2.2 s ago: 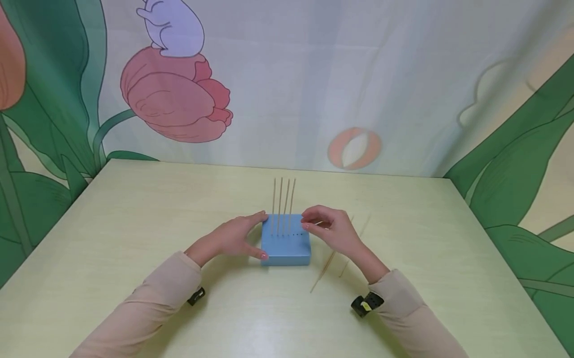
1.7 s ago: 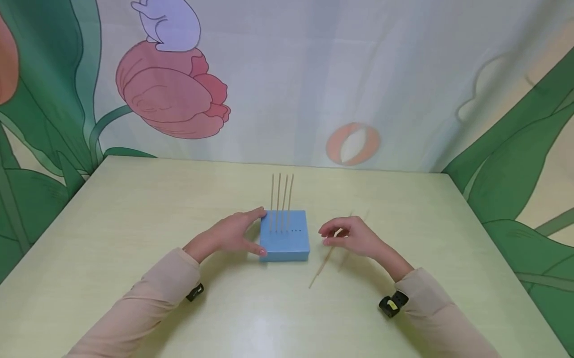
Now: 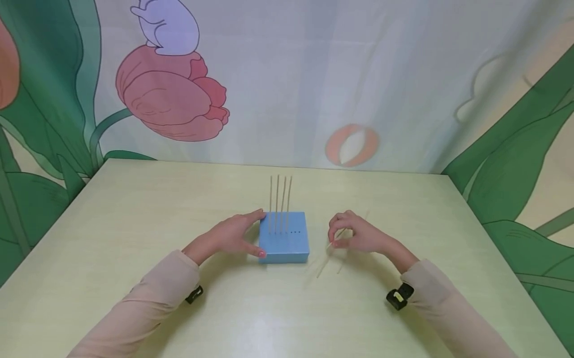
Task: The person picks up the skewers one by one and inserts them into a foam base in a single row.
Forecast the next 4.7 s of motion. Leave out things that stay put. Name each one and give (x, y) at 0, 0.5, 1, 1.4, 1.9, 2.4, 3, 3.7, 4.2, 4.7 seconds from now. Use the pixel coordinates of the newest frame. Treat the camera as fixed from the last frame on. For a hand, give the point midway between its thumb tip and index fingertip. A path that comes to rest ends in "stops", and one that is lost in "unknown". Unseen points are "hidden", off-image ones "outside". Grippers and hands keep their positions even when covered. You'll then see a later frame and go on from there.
bamboo skewer: (331, 249) (338, 220) (332, 207) (324, 200) (308, 193) (300, 196) (301, 197) (296, 202) stops
right hand: (328, 239) (329, 221) (327, 213) (317, 207) (302, 200) (295, 202) (295, 202) (292, 208) (293, 210) (310, 216)

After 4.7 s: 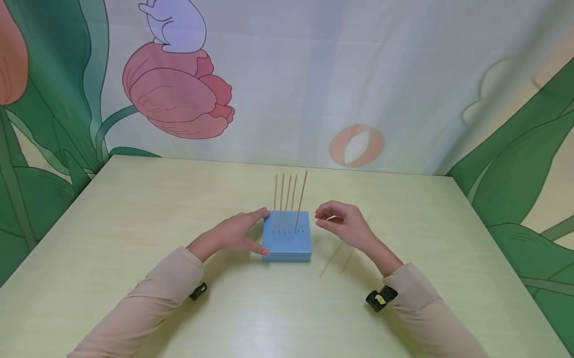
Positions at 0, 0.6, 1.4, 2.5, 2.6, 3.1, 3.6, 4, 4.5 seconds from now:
bamboo skewer: (340, 247) (340, 247) (342, 247) (345, 250) (345, 250) (344, 235) (340, 214) (336, 204) (324, 191)
right hand: (314, 216) (329, 231) (333, 246) (334, 249) (334, 248) (336, 232) (335, 215) (332, 200) (319, 191)

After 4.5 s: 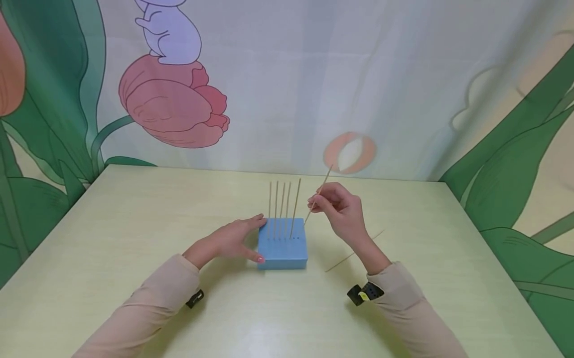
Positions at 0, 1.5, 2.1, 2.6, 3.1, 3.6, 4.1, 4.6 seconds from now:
bamboo skewer: (317, 197) (300, 207) stops
right hand: (313, 197) (298, 206) (306, 214) (325, 229) (343, 242) (351, 247) stops

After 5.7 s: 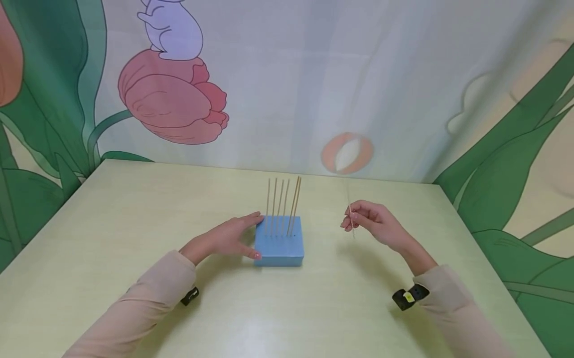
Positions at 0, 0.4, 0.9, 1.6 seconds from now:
bamboo skewer: (351, 213) (338, 209) (316, 199) (304, 203)
right hand: (343, 215) (333, 205) (313, 197) (302, 205)

